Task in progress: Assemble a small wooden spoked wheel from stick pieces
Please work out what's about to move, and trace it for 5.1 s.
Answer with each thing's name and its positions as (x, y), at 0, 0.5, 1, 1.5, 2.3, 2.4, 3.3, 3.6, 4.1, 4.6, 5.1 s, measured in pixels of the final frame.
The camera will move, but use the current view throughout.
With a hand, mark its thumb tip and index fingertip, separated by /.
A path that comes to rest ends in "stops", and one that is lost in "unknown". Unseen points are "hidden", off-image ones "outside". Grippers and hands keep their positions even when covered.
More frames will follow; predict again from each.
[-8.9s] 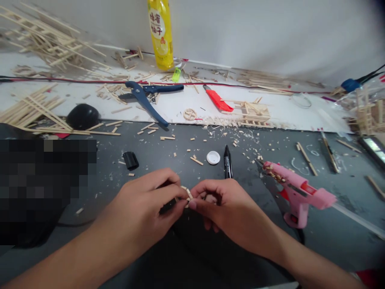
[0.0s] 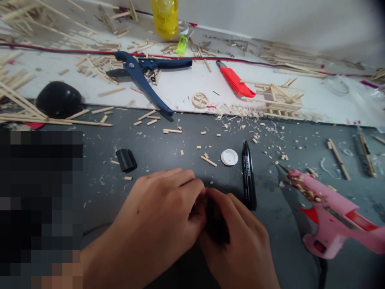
small wooden spoked wheel: hidden hidden (197, 199) (226, 208) (218, 212) (220, 216) (218, 213) (216, 212) (215, 216) (200, 185) (206, 199)
pink hot glue gun: (332, 213) (332, 213) (332, 213) (332, 213) (332, 213) (332, 213) (332, 213) (332, 213) (332, 213) (332, 213) (350, 209)
left hand: (195, 198)/(196, 208) (194, 196)/(193, 210) (196, 192)/(197, 185) (227, 219)/(223, 193) (220, 234)/(221, 213) (218, 237)/(220, 213) (221, 236)/(219, 224) (220, 232)/(223, 217) (224, 246)/(224, 233) (212, 201)/(203, 186) (222, 214)/(207, 197)
right hand: (207, 215)/(202, 194) (211, 215)/(202, 194) (201, 213)/(204, 194) (223, 222)/(241, 202) (245, 230)/(249, 213) (245, 232)/(247, 218) (232, 221)/(227, 222) (230, 215)/(224, 219) (240, 214)/(228, 217) outside (332, 213)/(313, 211)

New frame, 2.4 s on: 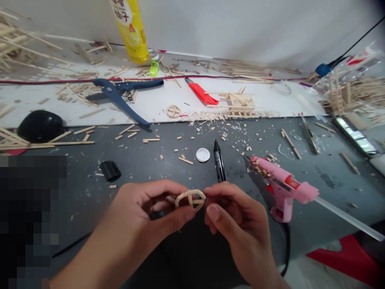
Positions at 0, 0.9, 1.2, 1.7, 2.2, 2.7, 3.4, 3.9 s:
small wooden spoked wheel: (191, 200) (191, 200) (190, 199) (187, 201) (173, 178) (178, 188) (179, 183) (169, 171)
pink hot glue gun: (285, 186) (285, 186) (285, 186) (285, 186) (285, 186) (294, 179) (290, 125) (293, 128)
left hand: (192, 218)/(194, 200) (195, 216)/(194, 209) (194, 214)/(197, 203) (194, 221)/(193, 211) (181, 187)/(177, 180) (188, 195)/(181, 188) (187, 190)/(176, 193) (174, 177)/(161, 180)
right hand: (207, 206)/(207, 195) (200, 201)/(198, 205) (199, 198)/(197, 204) (206, 195)/(199, 201) (229, 261)/(223, 251) (280, 184)/(274, 187) (279, 130)/(275, 138) (282, 133)/(278, 141)

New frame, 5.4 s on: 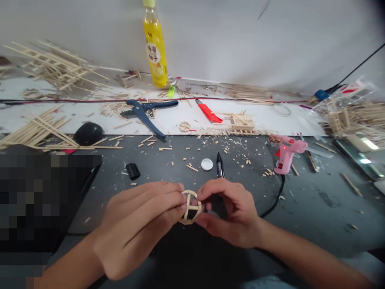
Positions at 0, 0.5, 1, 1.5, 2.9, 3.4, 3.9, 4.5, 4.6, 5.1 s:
small wooden spoked wheel: (190, 207) (196, 199) (193, 190) (189, 192) (188, 194) (186, 193) (186, 193) (186, 193) (186, 193) (184, 189)
black marker pen: (220, 169) (220, 169) (220, 169) (220, 169) (220, 169) (221, 177) (225, 173) (212, 204) (208, 205) (202, 201)
short wooden stick: (192, 168) (192, 168) (192, 168) (192, 168) (192, 168) (193, 172) (194, 169) (168, 175) (166, 179) hidden
right hand: (196, 221)/(198, 203) (198, 210)/(206, 192) (200, 197)/(201, 190) (198, 206)/(193, 203) (201, 180)/(198, 181) (219, 162)/(220, 152) (223, 162)/(212, 159) (200, 200)/(195, 198) (197, 205)/(192, 201) (193, 198)/(191, 196)

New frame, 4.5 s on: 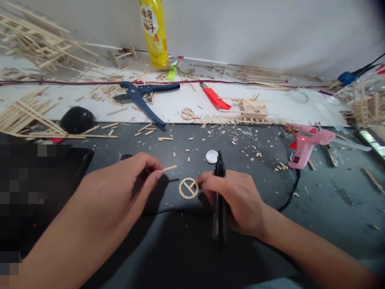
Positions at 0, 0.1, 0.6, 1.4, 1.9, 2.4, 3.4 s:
small wooden spoked wheel: (189, 188) (190, 187) (187, 183) (187, 189) (190, 188) (188, 189) (190, 197)
black marker pen: (220, 201) (213, 200) (204, 195) (204, 193) (204, 198) (202, 206) (196, 222)
short wooden stick: (169, 168) (166, 173) hidden hidden hidden hidden (155, 186)
left hand: (161, 171)/(160, 170) (155, 176)/(153, 176) (172, 195)/(176, 184) (186, 196)/(193, 183) (179, 197)/(186, 177) (173, 197)/(188, 182) (183, 208)/(196, 194)
right hand: (206, 196)/(200, 194) (201, 201)/(196, 197) (197, 193)/(195, 191) (198, 197)/(192, 196) (197, 201)/(193, 206) (196, 205)/(193, 207) (198, 208)/(197, 212)

